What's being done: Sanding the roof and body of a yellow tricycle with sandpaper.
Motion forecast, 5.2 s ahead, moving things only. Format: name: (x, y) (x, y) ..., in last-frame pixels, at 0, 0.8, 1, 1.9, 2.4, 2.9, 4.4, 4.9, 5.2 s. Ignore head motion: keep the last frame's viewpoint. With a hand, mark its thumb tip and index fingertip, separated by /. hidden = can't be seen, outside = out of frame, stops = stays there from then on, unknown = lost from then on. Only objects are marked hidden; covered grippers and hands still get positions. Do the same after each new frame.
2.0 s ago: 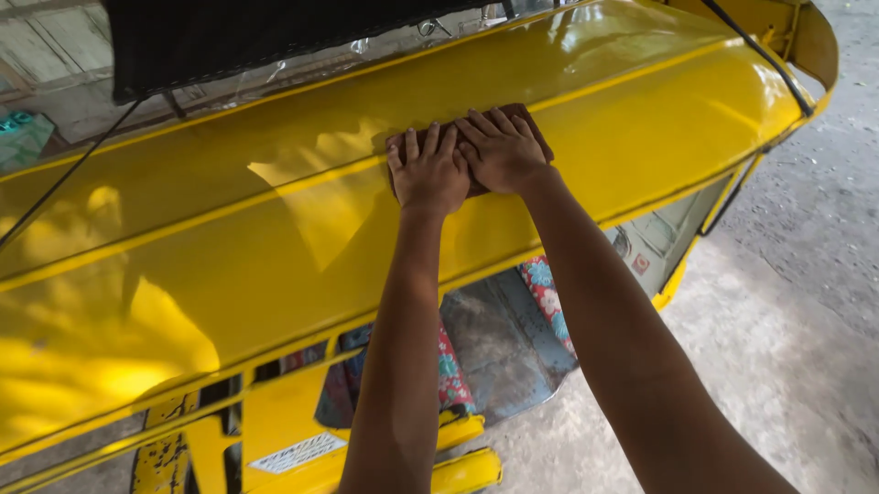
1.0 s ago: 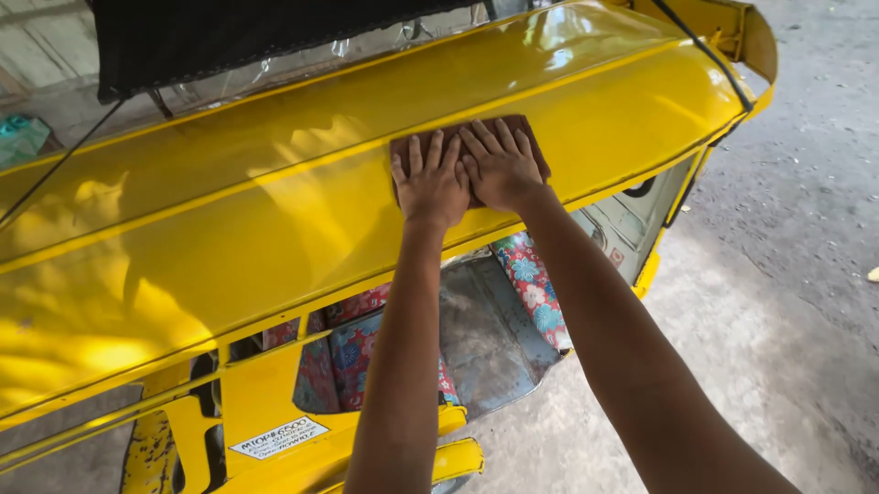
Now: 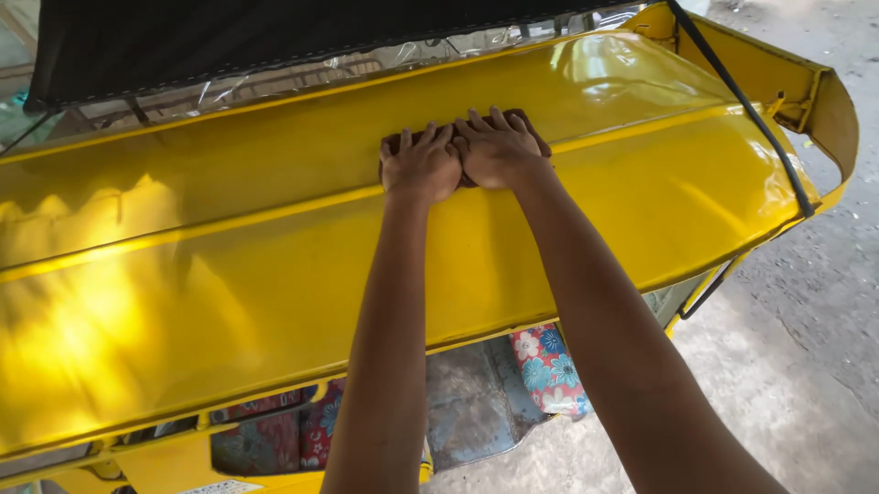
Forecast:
brown rectangular sanding pad: (464, 152) (488, 222) (487, 235) (508, 142) (534, 202) (547, 216) (596, 210) (586, 144) (567, 101)
left hand: (450, 147)/(445, 123) (476, 225)/(473, 182) (477, 235)/(475, 192) (494, 141)/(487, 114) (525, 206)/(519, 168) (539, 218)/(535, 177) (597, 208)/(593, 167) (581, 141)/(573, 108) (564, 93)/(551, 74)
right hand: (453, 152)/(459, 119) (484, 221)/(496, 172) (487, 231)/(498, 184) (502, 150)/(499, 123) (533, 200)/(536, 157) (547, 213)/(552, 169) (603, 208)/(607, 163) (589, 134)/(583, 101) (567, 100)/(552, 79)

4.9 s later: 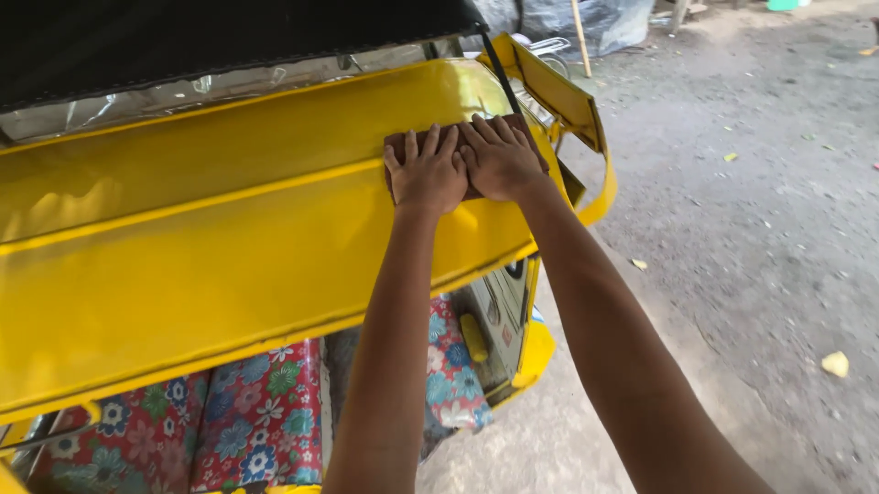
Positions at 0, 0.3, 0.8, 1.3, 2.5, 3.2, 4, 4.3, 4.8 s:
brown rectangular sanding pad: (466, 161) (458, 123) (460, 120) (450, 190) (409, 149) (338, 251) (290, 192) (276, 192) (249, 256)
left hand: (456, 157)/(453, 128) (448, 115)/(442, 98) (448, 115)/(439, 96) (441, 200)/(431, 164) (393, 146)/(387, 127) (328, 259)/(325, 219) (269, 189)/(275, 167) (255, 196)/(260, 169) (229, 265)/(233, 225)
right hand: (465, 151)/(464, 123) (458, 122)/(449, 103) (455, 115)/(448, 99) (447, 187)/(444, 150) (399, 138)/(398, 118) (331, 249)/(338, 206) (272, 186)/(287, 159) (263, 188)/(275, 160) (243, 256)/(253, 211)

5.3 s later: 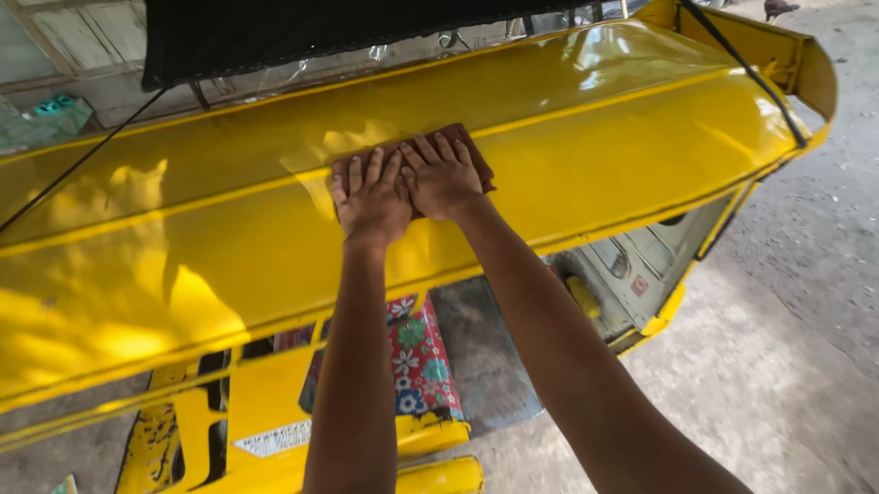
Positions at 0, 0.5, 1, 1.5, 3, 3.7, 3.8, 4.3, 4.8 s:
brown rectangular sanding pad: (412, 176) (389, 158) (373, 197) (350, 219) (236, 245) (179, 213) (172, 203) (187, 207) (156, 261)
left hand: (402, 179)/(396, 151) (374, 162)/(373, 143) (364, 204)/(360, 175) (342, 224)/(335, 192) (221, 252)/(215, 220) (182, 210)/(170, 184) (180, 202)/(171, 179) (185, 195)/(171, 174) (160, 258)/(139, 223)
right hand: (405, 175)/(407, 146) (377, 165)/(381, 135) (370, 198)/(371, 166) (347, 221)/(347, 183) (222, 249)/(228, 209) (159, 210)/(165, 179) (153, 215)/(164, 169) (174, 206)/(180, 177) (144, 260)/(145, 221)

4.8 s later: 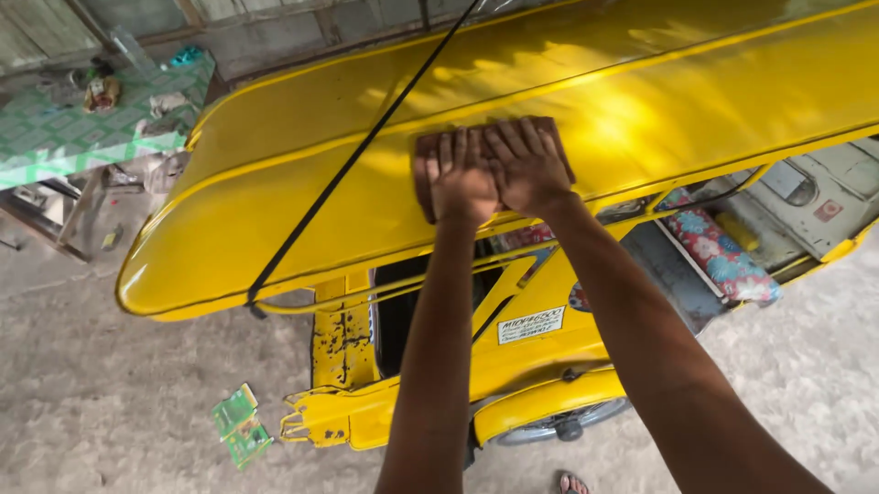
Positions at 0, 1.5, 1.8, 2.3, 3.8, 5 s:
brown rectangular sanding pad: (492, 169) (272, 215) (259, 197) (273, 147) (288, 189) (287, 225)
left hand: (495, 166)/(473, 134) (258, 213)/(230, 194) (250, 196)/(246, 163) (257, 137)/(260, 122) (268, 180)/(282, 156) (279, 220)/(292, 188)
right hand: (493, 165)/(490, 131) (259, 213)/(262, 180) (243, 202)/(254, 163) (259, 141)/(267, 119) (283, 182)/(300, 160) (280, 219)/(296, 188)

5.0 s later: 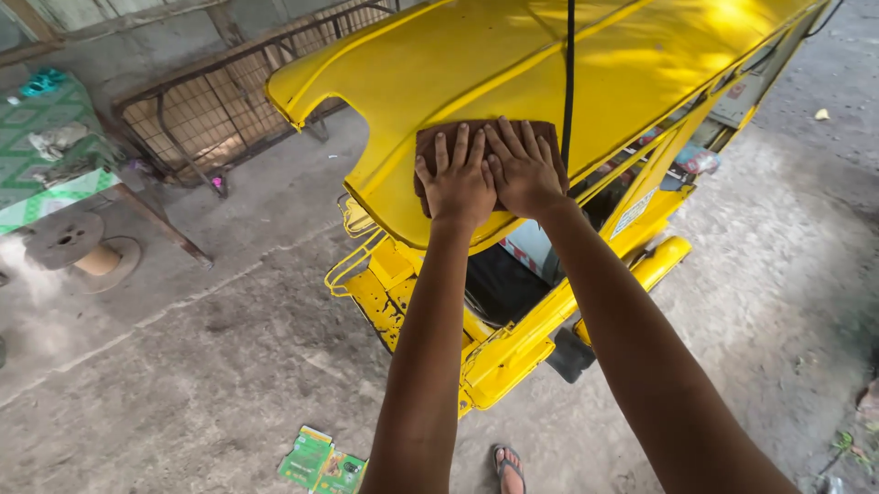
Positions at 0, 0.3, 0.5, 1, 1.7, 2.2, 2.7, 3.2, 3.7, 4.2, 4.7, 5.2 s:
brown rectangular sanding pad: (490, 167) (480, 163) (469, 146) (489, 106) (382, 147) (386, 159) (463, 81) (443, 79) (333, 119) (275, 126) (352, 114) (409, 54)
left hand: (486, 163)/(481, 131) (473, 157)/(468, 126) (459, 139)/(456, 111) (479, 99)/(477, 77) (371, 144)/(386, 115) (383, 150)/(397, 120) (452, 74)/(469, 55) (430, 70)/(450, 52) (328, 115)/(350, 93) (276, 125)/(293, 100) (340, 97)/(371, 83) (398, 40)/(426, 31)
right hand: (489, 161)/(489, 127) (479, 151)/(478, 121) (467, 130)/(466, 105) (481, 95)/(485, 72) (371, 136)/(389, 103) (380, 146)/(399, 115) (455, 71)/(476, 53) (436, 66)/(457, 50) (323, 107)/(348, 85) (268, 114)/(283, 87) (345, 97)/(376, 85) (403, 42)/(431, 32)

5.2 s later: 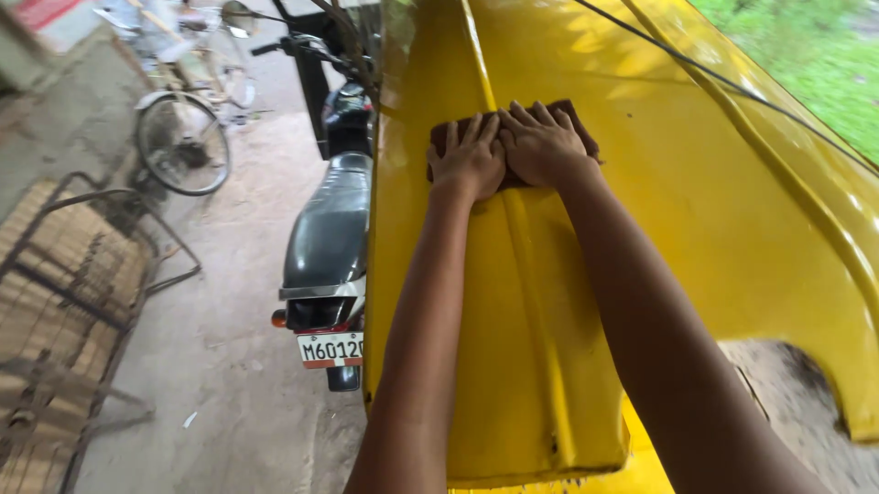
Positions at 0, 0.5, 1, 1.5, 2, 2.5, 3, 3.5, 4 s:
brown rectangular sanding pad: (512, 147) (465, 167) (434, 217) (516, 153) (524, 153) (410, 158) (395, 176) (497, 148) (513, 160)
left hand: (497, 143)/(494, 115) (445, 162)/(458, 128) (422, 202)/(446, 176) (508, 134)/(530, 116) (510, 134)/(541, 114) (397, 149)/(427, 131) (387, 168)/(414, 153) (488, 133)/(520, 125) (503, 142)/(536, 131)
right hand: (506, 139)/(502, 112) (455, 154)/(469, 119) (429, 205)/(455, 173) (516, 134)/(547, 112) (527, 138)/(562, 119) (415, 149)/(446, 136) (395, 167)/(425, 153) (499, 134)/(535, 128) (512, 151)/(549, 142)

